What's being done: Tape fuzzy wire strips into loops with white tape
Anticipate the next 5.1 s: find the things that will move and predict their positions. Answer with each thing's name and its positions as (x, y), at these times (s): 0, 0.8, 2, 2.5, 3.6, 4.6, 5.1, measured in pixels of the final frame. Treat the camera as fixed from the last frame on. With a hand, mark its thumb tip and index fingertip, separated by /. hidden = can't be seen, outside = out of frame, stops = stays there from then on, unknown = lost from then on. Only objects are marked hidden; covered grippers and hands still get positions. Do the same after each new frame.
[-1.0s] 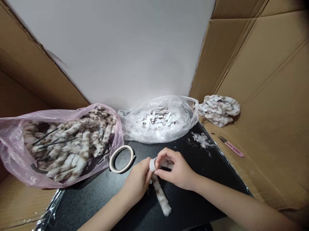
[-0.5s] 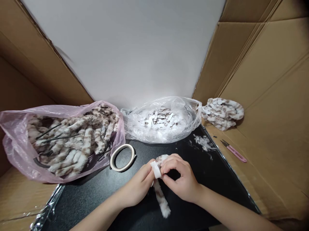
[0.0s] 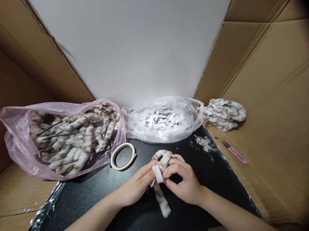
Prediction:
fuzzy white and brown wire strip: (160, 186) (166, 182) (165, 183) (158, 188) (166, 177) (175, 179) (177, 182)
piece of white tape: (157, 174) hidden (162, 161) (163, 164) (166, 179) (163, 167) (162, 163)
left hand: (161, 168)/(160, 178) (161, 178)/(162, 180) (165, 179)/(163, 182) (168, 178)/(156, 175) (165, 172)/(160, 186) (158, 179)/(167, 172) (159, 187)/(167, 183)
right hand: (166, 176)/(168, 179) (161, 166)/(162, 171) (162, 169)/(166, 163) (163, 172)/(164, 164) (171, 182)/(171, 176) (159, 170)/(159, 170) (158, 174)/(162, 158)

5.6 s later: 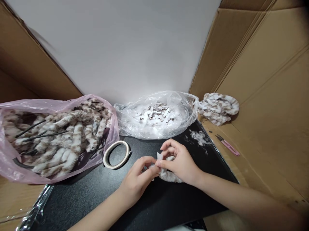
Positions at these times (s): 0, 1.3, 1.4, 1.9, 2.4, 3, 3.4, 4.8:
fuzzy white and brown wire strip: (169, 175) (162, 167) (163, 167) (165, 171) (170, 176) (179, 185) (178, 185) (167, 174)
piece of white tape: (159, 157) (159, 180) (160, 181) (162, 189) hidden hidden hidden hidden
left hand: (154, 172)/(160, 170) (155, 172)/(155, 173) (155, 172)/(157, 172) (160, 180)/(157, 194) (160, 184)/(156, 189) (158, 177)/(160, 175) (154, 178)/(159, 181) (157, 181)/(162, 182)
right hand: (154, 166)/(162, 152) (161, 180)/(161, 187) (164, 180)/(162, 189) (166, 189)/(165, 197) (166, 189)/(167, 179) (161, 174)/(165, 163) (159, 175)/(167, 160) (172, 176)/(174, 181)

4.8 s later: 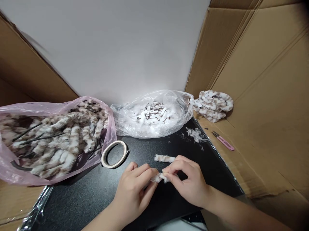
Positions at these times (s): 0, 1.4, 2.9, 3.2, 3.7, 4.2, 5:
fuzzy white and brown wire strip: (163, 170) (165, 174) (151, 184) stops
left hand: (154, 177)/(159, 178) (152, 154)/(157, 152) (145, 154)/(146, 156) (147, 156)/(149, 157) (150, 162)/(154, 155) (152, 161)/(153, 158) (145, 158)/(150, 156)
right hand: (168, 171)/(169, 176) (153, 147)/(157, 145) (152, 156)/(153, 160) (151, 157)/(154, 160) (154, 153)/(152, 154) (152, 160)/(151, 152) (146, 166)/(146, 161)

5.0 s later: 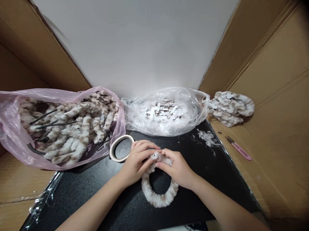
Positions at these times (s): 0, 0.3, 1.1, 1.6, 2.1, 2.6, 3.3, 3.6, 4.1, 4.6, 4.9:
fuzzy white and brown wire strip: (160, 183) (162, 175) (159, 182) (160, 181) (160, 181) (160, 177) (163, 180) (164, 182) (161, 188) (102, 202) (105, 185)
left hand: (154, 156)/(160, 155) (152, 152)/(156, 158) (160, 157)/(156, 167) (159, 162)/(153, 165) (160, 161)/(159, 163) (159, 162)/(153, 160) (160, 161)/(158, 167) (160, 159)/(157, 163) (155, 165)/(153, 161) (94, 183)/(110, 167) (109, 161)/(120, 155)
right hand: (155, 165)/(155, 159) (160, 160)/(161, 157) (156, 164)/(154, 159) (161, 154)/(158, 159) (159, 159)/(160, 160) (163, 152)/(162, 153) (163, 152)/(162, 155) (159, 158)/(157, 157) (154, 159)/(153, 161) (136, 151)/(136, 149) (138, 150)/(139, 151)

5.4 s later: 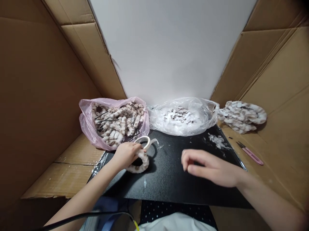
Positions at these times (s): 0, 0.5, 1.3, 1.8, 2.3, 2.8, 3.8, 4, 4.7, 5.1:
fuzzy white and brown wire strip: (139, 163) (166, 188) (162, 179) (147, 157) (156, 155) (176, 164) (181, 164) (179, 159) (176, 156) (177, 155)
roll of white tape: (142, 144) (166, 162) (172, 161) (154, 141) (148, 138) stops
piece of white tape: hidden hidden (182, 169) (195, 152) (191, 131) (191, 131) (198, 129) (187, 135) (174, 145) (175, 144)
left hand: (142, 149)/(141, 151) (173, 173)/(165, 174) (174, 165)/(163, 169) (150, 146)/(146, 149) (155, 144)/(156, 138) (172, 151)/(172, 143) (179, 146)/(181, 151) (178, 144)/(177, 150) (176, 144)/(169, 142) (176, 145)/(175, 144)
right hand: (186, 165)/(188, 169) (177, 168)/(182, 169) (196, 177)/(194, 180) (211, 166)/(213, 172) (190, 147)/(190, 139) (174, 149)/(182, 133) (177, 144)/(190, 129) (185, 140)/(189, 134) (177, 147)/(186, 156) (178, 147)/(189, 155)

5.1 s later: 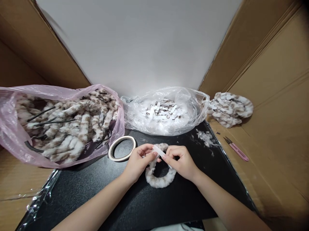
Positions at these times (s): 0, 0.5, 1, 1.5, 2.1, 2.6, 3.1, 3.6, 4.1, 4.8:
fuzzy white and brown wire strip: (160, 168) (160, 168) (159, 167) (159, 167) (154, 164) (178, 159) (175, 155) (170, 142) (167, 140) (162, 151)
piece of white tape: (159, 151) (160, 153) (160, 153) (160, 152) (163, 160) (159, 150) (154, 140) (157, 124) (159, 125) (155, 127)
left hand: (159, 153)/(158, 150) (159, 150)/(158, 150) (158, 149)/(158, 148) (158, 148)/(159, 144) (159, 157)/(159, 159) (172, 167)/(174, 171) (169, 160)/(173, 164) (160, 146)/(164, 149) (161, 143)/(166, 146) (162, 140)/(160, 145)
right hand: (163, 156)/(175, 166) (161, 156)/(174, 166) (162, 156)/(173, 167) (163, 156)/(174, 166) (162, 164)/(166, 162) (161, 150)/(165, 158) (164, 150)/(161, 136) (161, 134)/(165, 119) (163, 132)/(169, 119) (162, 137)/(166, 126)

